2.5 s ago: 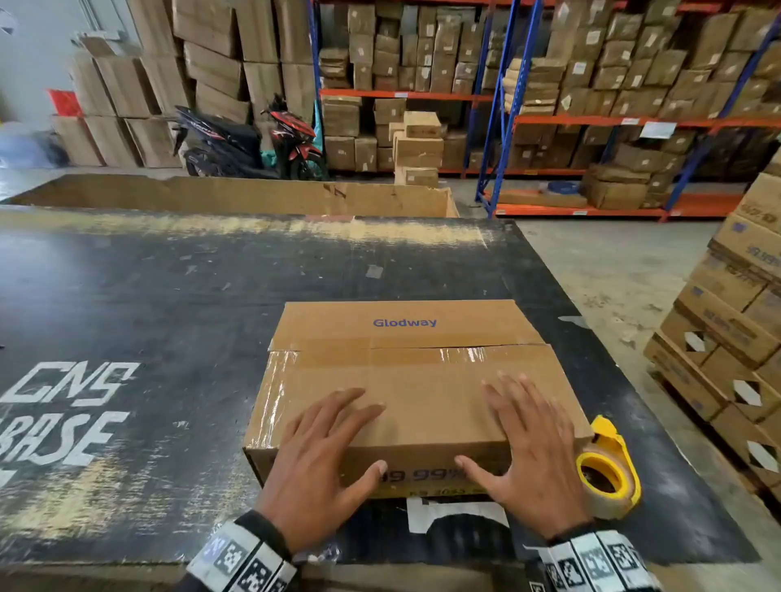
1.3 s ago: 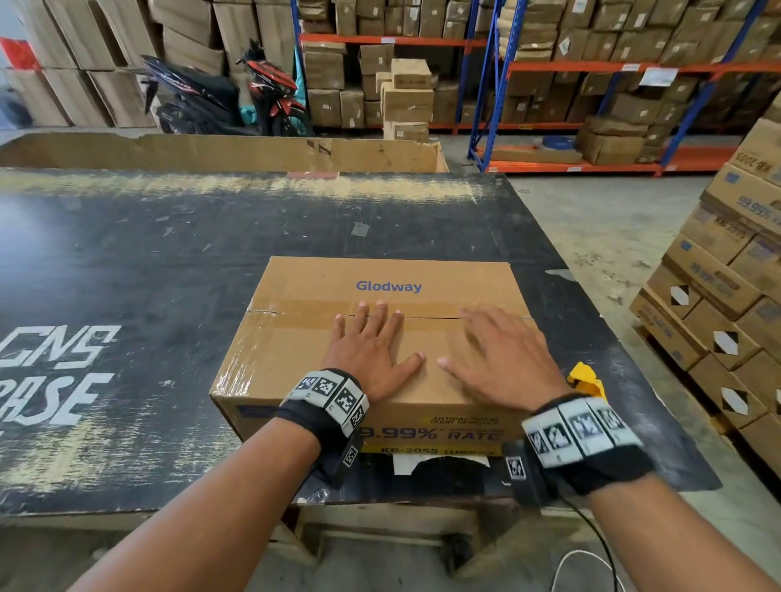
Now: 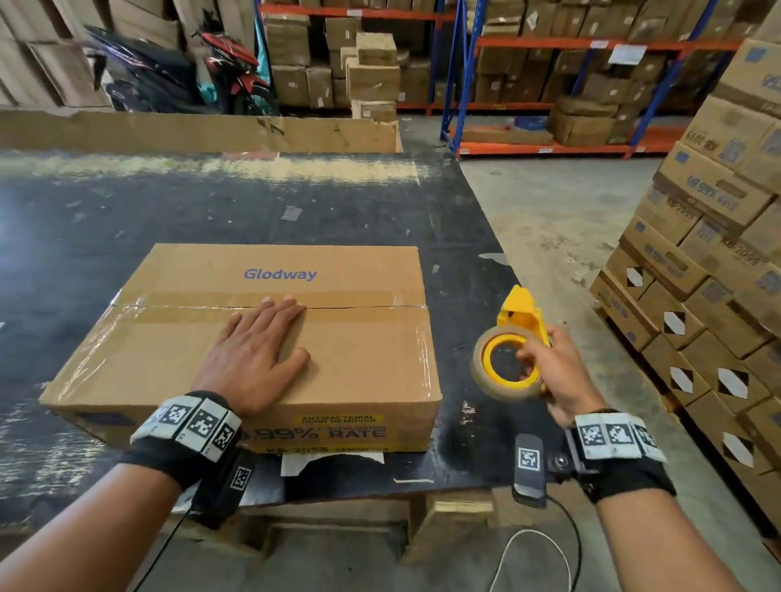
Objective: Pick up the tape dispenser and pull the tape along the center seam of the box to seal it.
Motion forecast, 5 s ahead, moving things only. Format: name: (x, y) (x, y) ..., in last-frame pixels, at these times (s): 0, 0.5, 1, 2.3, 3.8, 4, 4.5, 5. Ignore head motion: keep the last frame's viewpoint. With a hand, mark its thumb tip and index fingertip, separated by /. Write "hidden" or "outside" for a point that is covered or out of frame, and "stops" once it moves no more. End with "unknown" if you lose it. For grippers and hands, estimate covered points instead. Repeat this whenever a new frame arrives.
yellow tape dispenser: (511, 348) (339, 254) (282, 246) outside outside (43, 254) (283, 253) (334, 258)
left hand: (303, 348)/(302, 302) (305, 346)/(302, 298) (147, 343)/(146, 300) (91, 280)/(99, 258) (119, 325)/(134, 280) (120, 325)/(135, 279) (126, 322)/(140, 270) (328, 340)/(281, 287)
right hand: (518, 349)/(524, 331) (363, 276)/(362, 232) (343, 278)/(336, 240) (99, 283)/(102, 240) (133, 282)/(137, 242) (175, 284)/(172, 241) (344, 284)/(318, 236) (346, 288)/(321, 245)

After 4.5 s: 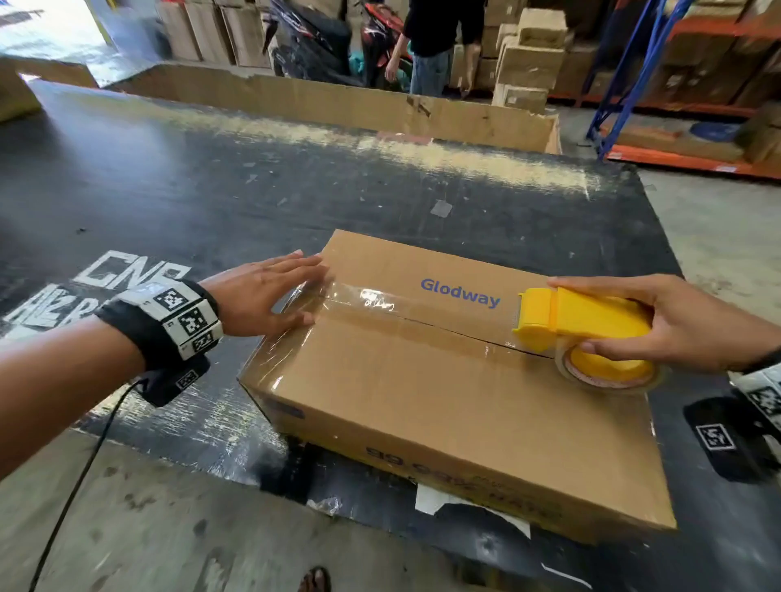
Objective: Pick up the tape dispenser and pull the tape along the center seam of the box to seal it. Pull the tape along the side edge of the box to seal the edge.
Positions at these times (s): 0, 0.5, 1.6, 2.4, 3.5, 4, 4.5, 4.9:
yellow tape dispenser: (591, 333) (588, 338) outside outside (674, 368) (666, 353) (662, 354) (691, 432)
left hand: (317, 318)/(328, 261) (516, 393)/(460, 309) (573, 399)/(542, 322) outside (623, 268)/(633, 258) (608, 285)/(621, 277) (608, 292)/(646, 289) (582, 332)/(628, 306)
right hand: (579, 348)/(548, 277) (572, 350)/(538, 283) outside/(735, 369) outside (634, 363)/(730, 325) (628, 345)/(715, 314) (628, 348)/(709, 318) (656, 416)/(753, 371)

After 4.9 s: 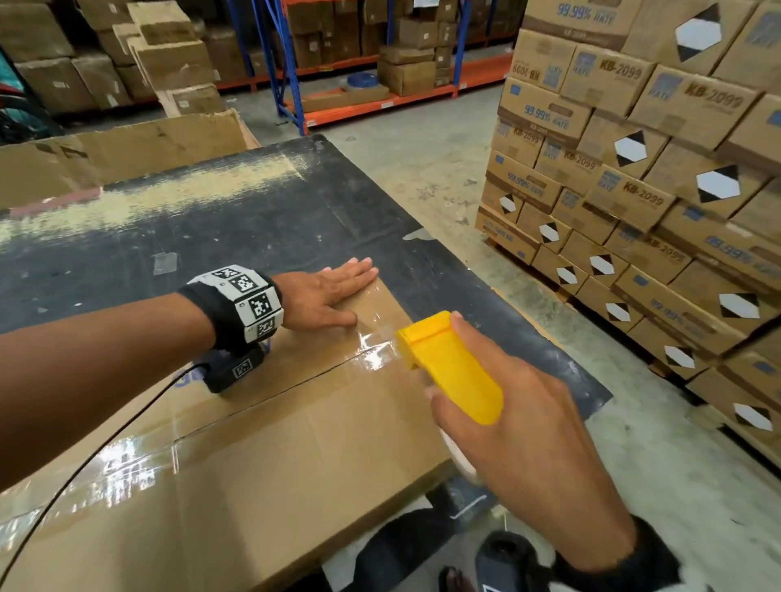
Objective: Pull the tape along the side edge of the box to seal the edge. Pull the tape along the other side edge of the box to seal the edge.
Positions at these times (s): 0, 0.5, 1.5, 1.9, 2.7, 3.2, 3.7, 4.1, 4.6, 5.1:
yellow tape dispenser: (454, 378) (556, 584) outside outside hidden outside outside outside outside outside
left hand: (355, 320)/(374, 271) (364, 327)/(379, 274) (577, 506)/(570, 457) outside/(476, 542) outside outside/(8, 332) (43, 385)/(67, 360) outside/(24, 401) outside/(31, 402) outside/(33, 405)
right hand: (426, 388)/(458, 298) outside/(551, 489) outside outside unknown

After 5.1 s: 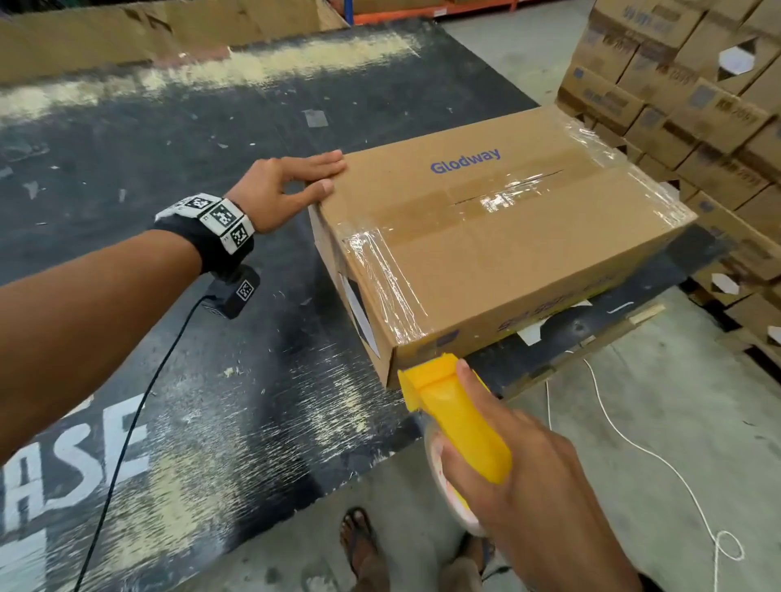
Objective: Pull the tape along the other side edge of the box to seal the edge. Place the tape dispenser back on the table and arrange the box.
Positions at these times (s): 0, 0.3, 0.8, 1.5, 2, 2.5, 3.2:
brown Glodway cardboard box: (491, 238) (491, 238) (491, 238) (491, 238) (491, 238) (491, 238) (514, 228)
yellow tape dispenser: (456, 430) (470, 469) (538, 411) outside (664, 233) (684, 227) (741, 215)
left hand: (332, 186)/(345, 163) (350, 208)/(362, 184) (428, 345)/(439, 272) (711, 273)/(710, 217) (681, 234)/(693, 189) (688, 230)/(669, 189) (472, 321)/(424, 274)
right hand: (437, 444)/(457, 348) (452, 464)/(458, 408) (526, 406)/(534, 339) outside (665, 228)/(667, 237) (680, 200)/(681, 184) (663, 212)/(639, 182)

